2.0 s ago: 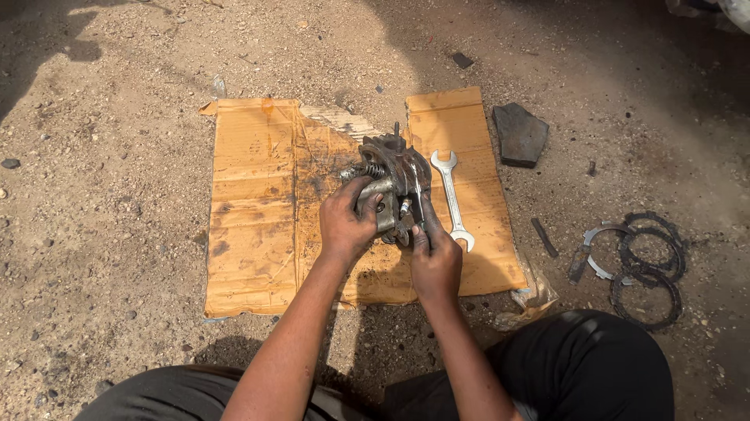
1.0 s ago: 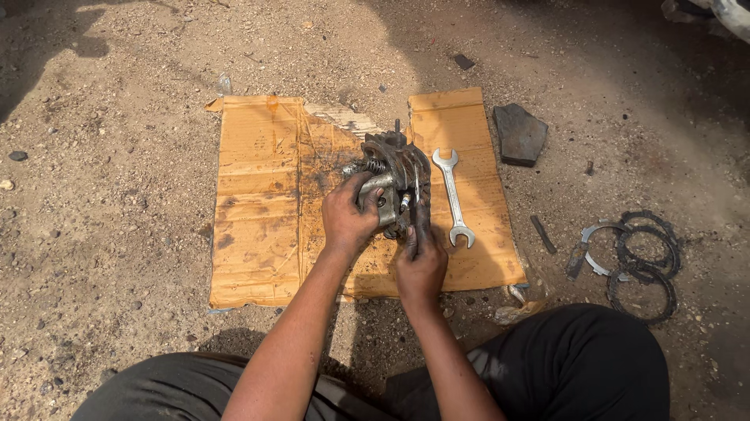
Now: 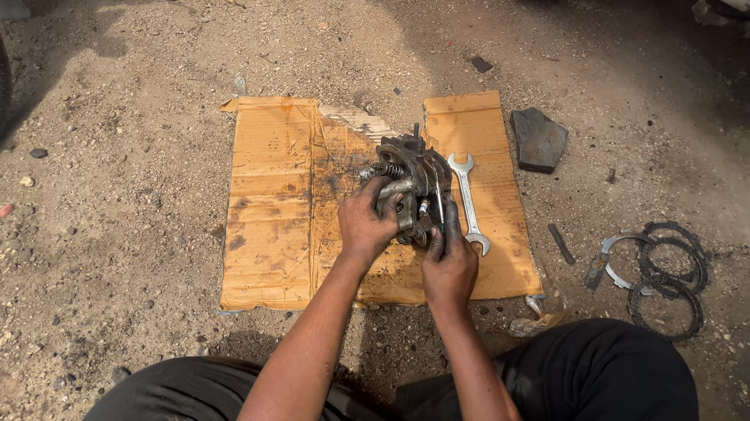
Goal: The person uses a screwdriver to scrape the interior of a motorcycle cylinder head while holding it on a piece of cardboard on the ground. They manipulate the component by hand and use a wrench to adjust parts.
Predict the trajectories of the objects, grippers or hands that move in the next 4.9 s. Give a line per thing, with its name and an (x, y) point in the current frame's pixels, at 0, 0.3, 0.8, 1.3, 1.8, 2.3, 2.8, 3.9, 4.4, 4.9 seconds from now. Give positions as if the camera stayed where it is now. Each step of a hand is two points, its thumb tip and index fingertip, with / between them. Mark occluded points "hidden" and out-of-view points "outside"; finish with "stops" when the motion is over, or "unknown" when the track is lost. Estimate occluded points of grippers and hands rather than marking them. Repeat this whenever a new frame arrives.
green-handled screwdriver: (442, 220) (446, 208) (444, 222) (440, 211) (453, 221) (437, 213) (442, 225) (432, 222) (452, 238) (449, 218)
left hand: (396, 197)/(392, 181) (397, 197)/(391, 178) (392, 202)/(389, 181) (398, 195)/(393, 178) (396, 198)/(391, 180) (392, 198)/(388, 180) (393, 198)/(389, 179) (392, 206)/(388, 183) (396, 207)/(391, 185) (419, 203)/(411, 182)
right hand: (437, 233)/(453, 204) (438, 242)/(450, 214) (443, 239)/(446, 214) (431, 250)/(436, 228) (453, 238)/(454, 209) (430, 248)/(438, 226) (440, 258)/(444, 227) (414, 242)/(429, 222) (449, 247)/(453, 222) (430, 230)/(449, 208)

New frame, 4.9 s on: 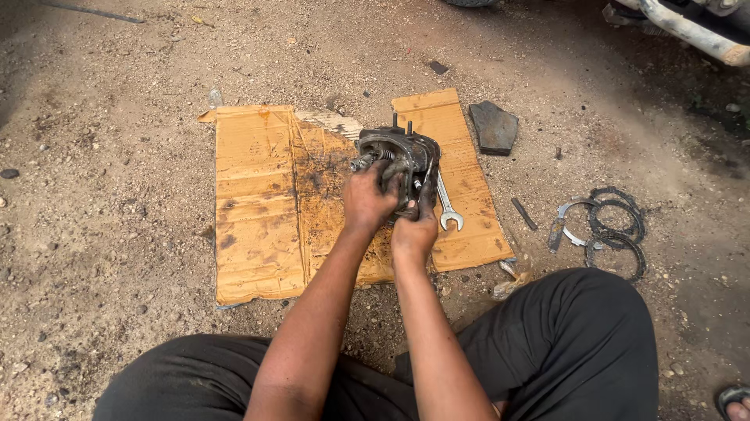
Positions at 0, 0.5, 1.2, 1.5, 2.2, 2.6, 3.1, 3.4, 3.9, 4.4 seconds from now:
greasy motorcycle cylinder head: (396, 171) (382, 176) (381, 175) (386, 177) (373, 178) (372, 178) (372, 176) (364, 179) (372, 177) (364, 174)
green-handled screwdriver: (423, 191) (433, 204) (421, 198) (427, 191) (421, 196) (423, 191) (423, 185) (407, 189) (429, 182) (408, 187)
left hand: (396, 180)/(386, 163) (385, 185)/(376, 168) (382, 183)/(371, 167) (401, 176)/(391, 171) (392, 197)/(328, 155) (394, 197)/(336, 153) (392, 195)/(337, 169) (387, 195)/(331, 172) (388, 196)/(330, 172) (383, 191)/(328, 172)
right hand: (408, 203)/(422, 182) (428, 213)/(436, 194) (415, 201)/(422, 184) (421, 192)/(430, 176) (417, 206)/(419, 185) (423, 200)/(422, 182) (421, 192)/(421, 175) (405, 201)/(406, 182) (423, 185)/(418, 174) (416, 212)/(415, 188)

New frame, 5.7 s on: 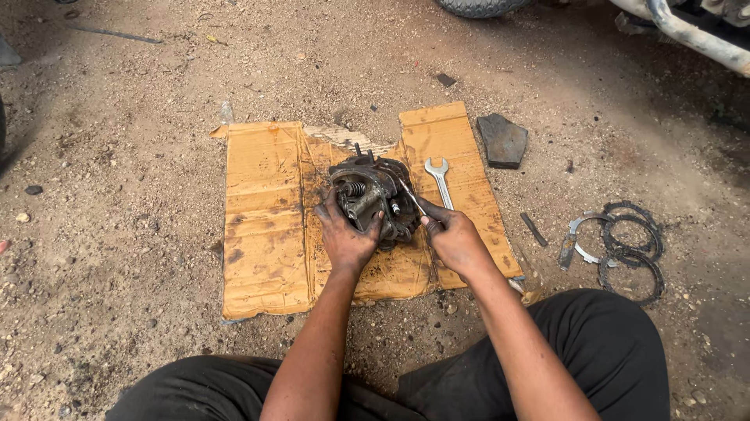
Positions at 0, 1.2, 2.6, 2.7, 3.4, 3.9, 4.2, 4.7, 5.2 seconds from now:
green-handled screwdriver: (422, 212) (417, 209) (415, 215) (415, 222) (429, 219) (426, 210) (420, 210) (446, 209) (424, 202)
right hand: (424, 220)/(420, 203) (416, 221)/(419, 199) (413, 229)/(433, 199) (414, 232)/(441, 206) (449, 239)/(432, 208) (423, 216)/(422, 201) (420, 220)/(421, 198) (428, 218)/(452, 204) (424, 215)/(424, 197)

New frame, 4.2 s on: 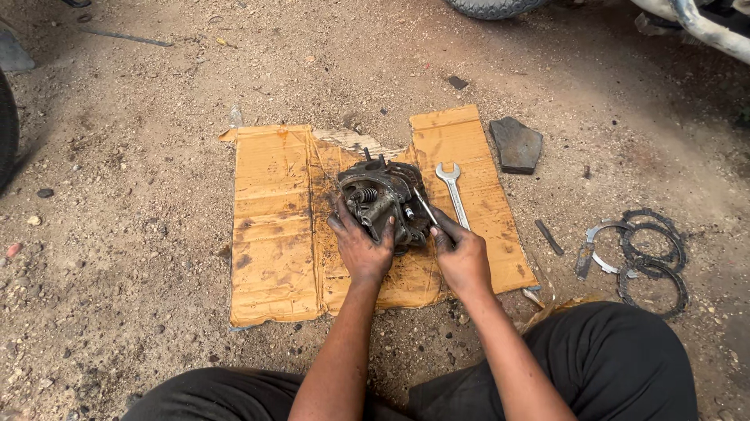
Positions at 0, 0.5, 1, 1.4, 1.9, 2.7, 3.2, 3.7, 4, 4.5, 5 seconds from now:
green-handled screwdriver: (434, 221) (460, 221) (439, 213) (430, 214) (437, 239) (436, 219) (437, 218) (430, 224) (433, 222) (434, 225) (424, 220)
right hand: (434, 231)/(435, 209) (442, 230)/(466, 215) (438, 227)/(438, 208) (431, 230)/(433, 207) (421, 250)/(437, 234) (435, 235)/(438, 214) (437, 232)/(437, 210) (422, 237)/(449, 217) (430, 243)/(438, 222) (432, 234)/(432, 209) (420, 240)/(424, 214)

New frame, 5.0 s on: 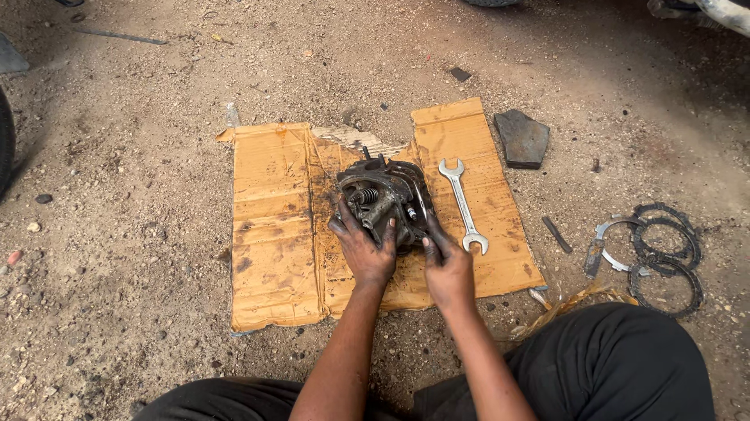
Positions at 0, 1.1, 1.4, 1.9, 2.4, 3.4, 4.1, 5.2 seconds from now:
green-handled screwdriver: (427, 221) (435, 217) (441, 208) (435, 220) (459, 220) (442, 209) (422, 222) (422, 219)
left hand: (394, 220)/(338, 199) (399, 217)/(343, 199) (396, 216)/(340, 198) (409, 208)/(350, 182) (393, 222)/(337, 199) (390, 222)/(338, 201) (384, 223)/(338, 197) (383, 221)/(333, 197)
right hand: (423, 242)/(427, 214) (435, 237)/(435, 215) (444, 224)/(439, 202) (433, 226)/(446, 201) (456, 237)/(461, 214) (440, 219)/(432, 201) (425, 239)/(449, 208) (428, 245)/(428, 216)

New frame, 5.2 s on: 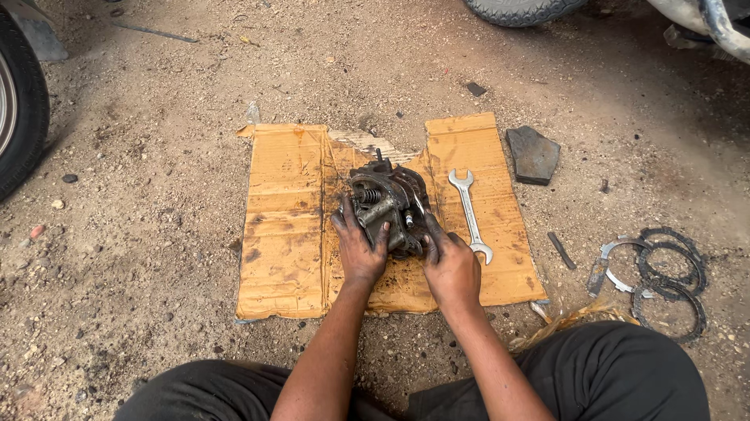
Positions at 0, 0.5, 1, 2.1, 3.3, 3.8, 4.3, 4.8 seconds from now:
greasy motorcycle cylinder head: (388, 206) (387, 206) (386, 202) (384, 203) (385, 200) (402, 193) (382, 201) (383, 201)
green-handled screwdriver: (427, 222) (431, 223) (424, 222) (434, 216) (437, 213) (457, 219) (437, 211) (436, 217)
left hand: (389, 222)/(343, 195) (388, 220)/(344, 194) (388, 219)/(343, 194) (389, 222)/(340, 201) (390, 217)/(341, 196) (419, 207)/(371, 181) (381, 225)/(337, 210) (386, 220)/(344, 203)
right hand: (430, 248)/(432, 220) (439, 252)/(432, 220) (427, 253)/(438, 216) (456, 242)/(443, 226) (453, 239)/(444, 229) (456, 244)/(458, 225) (440, 229)/(440, 209) (443, 236)/(440, 218)

